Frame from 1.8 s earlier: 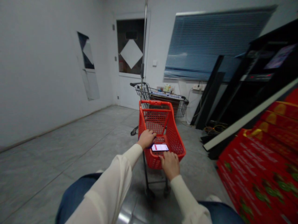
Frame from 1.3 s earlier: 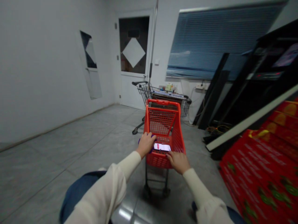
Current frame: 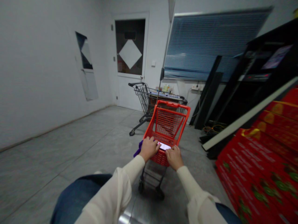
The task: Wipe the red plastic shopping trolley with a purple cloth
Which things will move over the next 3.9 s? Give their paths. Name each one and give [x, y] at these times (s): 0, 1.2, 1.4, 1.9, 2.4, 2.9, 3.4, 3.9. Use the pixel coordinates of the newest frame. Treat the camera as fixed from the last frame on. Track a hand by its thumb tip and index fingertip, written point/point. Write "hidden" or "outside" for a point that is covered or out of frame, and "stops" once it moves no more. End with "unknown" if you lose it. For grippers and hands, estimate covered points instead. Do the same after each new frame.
red plastic shopping trolley: [165, 136] [165, 136] [166, 136] [167, 136] [171, 137] [171, 137] [171, 136] [174, 140]
purple cloth: [141, 148] [138, 146] [143, 149] [144, 146] [151, 151] [149, 153] [141, 147] [136, 145]
left hand: [159, 145]/[156, 144] [153, 142]/[151, 143] [156, 143]/[154, 143] [151, 139]/[149, 139] [156, 143]/[154, 143] [156, 144]/[154, 144] [155, 142]/[152, 143] [150, 141]/[148, 141]
right hand: [167, 150]/[166, 155] [163, 146]/[163, 150] [168, 147]/[168, 152] [160, 146]/[160, 150] [163, 148]/[163, 151] [159, 147]/[159, 150] [166, 140]/[167, 142] [160, 142]/[162, 144]

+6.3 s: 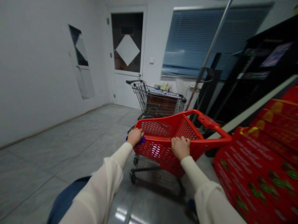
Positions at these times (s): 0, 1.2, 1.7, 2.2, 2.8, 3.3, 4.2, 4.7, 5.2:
red plastic shopping trolley: [177, 144] [166, 144] [166, 142] [164, 141] [161, 142] [162, 142] [158, 141] stops
purple cloth: [138, 140] [142, 142] [140, 138] [144, 138] [150, 139] [156, 140] [151, 137] [153, 137] [156, 136]
left hand: [143, 133]/[141, 133] [153, 134]/[151, 133] [151, 132]/[149, 132] [153, 131]/[151, 131] [157, 131]/[155, 131] [162, 131]/[160, 131] [159, 130]/[157, 129] [159, 129]/[158, 129] [162, 128]/[161, 128]
right hand: [173, 139]/[174, 142] [162, 138]/[163, 141] [174, 138]/[174, 141] [172, 138]/[172, 141] [167, 137]/[168, 140] [182, 136]/[182, 139] [173, 135]/[174, 139] [185, 134]/[185, 139] [177, 135]/[177, 138]

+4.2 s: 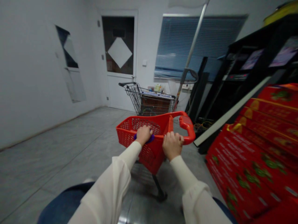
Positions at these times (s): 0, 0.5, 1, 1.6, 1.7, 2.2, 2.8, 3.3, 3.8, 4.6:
red plastic shopping trolley: [152, 141] [151, 141] [151, 141] [151, 141] [151, 141] [152, 138] [155, 136] stops
purple cloth: [145, 138] [147, 138] [150, 137] [156, 138] [160, 139] [146, 141] [144, 140] [142, 135] [139, 133] [145, 130]
left hand: [152, 130]/[151, 130] [153, 130]/[151, 130] [156, 129]/[154, 129] [162, 129]/[160, 128] [165, 130]/[163, 129] [156, 128]/[155, 127] [155, 127]/[154, 127] [149, 126]/[147, 126] [148, 125]/[146, 124] [151, 122]/[149, 121]
right hand: [165, 135]/[167, 138] [176, 133]/[177, 138] [169, 134]/[169, 137] [178, 131]/[172, 134] [178, 132]/[172, 134] [170, 132]/[166, 132] [171, 131]/[169, 124] [166, 130]/[163, 124] [168, 127]/[167, 122] [162, 129]/[161, 124]

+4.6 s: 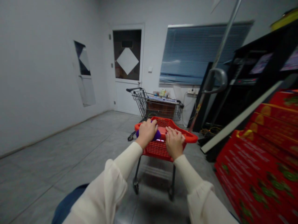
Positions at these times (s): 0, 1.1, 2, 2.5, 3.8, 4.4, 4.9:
purple cloth: [150, 134] [145, 131] [151, 131] [152, 132] [148, 133] [126, 136] [128, 142]
left hand: [156, 125]/[154, 124] [152, 123]/[150, 122] [157, 123]/[154, 122] [160, 124]/[157, 124] [152, 125]/[150, 124] [139, 126]/[137, 126] [145, 137]/[148, 134]
right hand: [167, 133]/[166, 127] [175, 135]/[173, 133] [172, 136]/[169, 132] [173, 138]/[169, 132] [167, 134]/[163, 133] [153, 137]/[151, 135] [156, 140]/[154, 140]

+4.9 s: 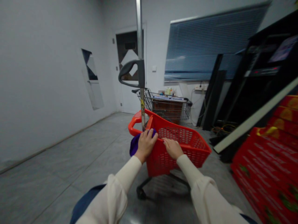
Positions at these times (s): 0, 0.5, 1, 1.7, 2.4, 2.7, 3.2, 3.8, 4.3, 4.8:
red plastic shopping trolley: [170, 146] [169, 145] [166, 144] [164, 143] [162, 141] [162, 140] [162, 141] [161, 140] [160, 139] [160, 138]
purple cloth: [137, 143] [136, 142] [134, 141] [144, 145] [152, 144] [147, 144] [155, 149] [157, 148] [160, 151] [160, 151]
left hand: [154, 138]/[157, 135] [153, 131]/[153, 132] [152, 131]/[151, 132] [162, 137]/[160, 138] [165, 140]/[163, 140] [164, 139]/[163, 140] [172, 143]/[170, 143] [172, 145]/[170, 144] [173, 149]/[171, 149] [173, 148]/[170, 148]
right hand: [165, 141]/[163, 140] [176, 144]/[176, 147] [173, 145]/[173, 149] [171, 145]/[171, 148] [177, 147]/[177, 151] [176, 147]/[176, 150] [182, 150]/[181, 151] [181, 153]/[181, 156] [180, 158]/[178, 160] [180, 158]/[178, 160]

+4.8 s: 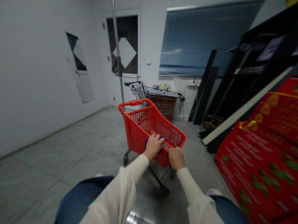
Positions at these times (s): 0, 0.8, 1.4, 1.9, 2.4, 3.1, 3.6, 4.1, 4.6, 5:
red plastic shopping trolley: [152, 133] [151, 132] [154, 134] [156, 134] [155, 133] [155, 133] [159, 133] [161, 133] [161, 134] [163, 134]
purple cloth: [151, 144] [148, 143] [138, 146] [137, 146] [136, 146] [128, 145] [131, 148] [132, 147] [126, 146] [135, 145]
left hand: [164, 142]/[161, 141] [155, 136]/[152, 136] [155, 141]/[153, 141] [153, 140]/[151, 139] [150, 139]/[148, 137] [143, 137]/[142, 138] [146, 137]/[144, 138] [145, 137]/[144, 137] [141, 138]/[140, 138] [144, 137]/[142, 137]
right hand: [170, 151]/[168, 153] [167, 147]/[168, 149] [164, 150]/[165, 153] [162, 149]/[164, 152] [160, 147]/[163, 151] [159, 148]/[159, 150] [162, 149]/[162, 152] [159, 149]/[159, 152] [157, 145]/[156, 145] [159, 145]/[159, 147]

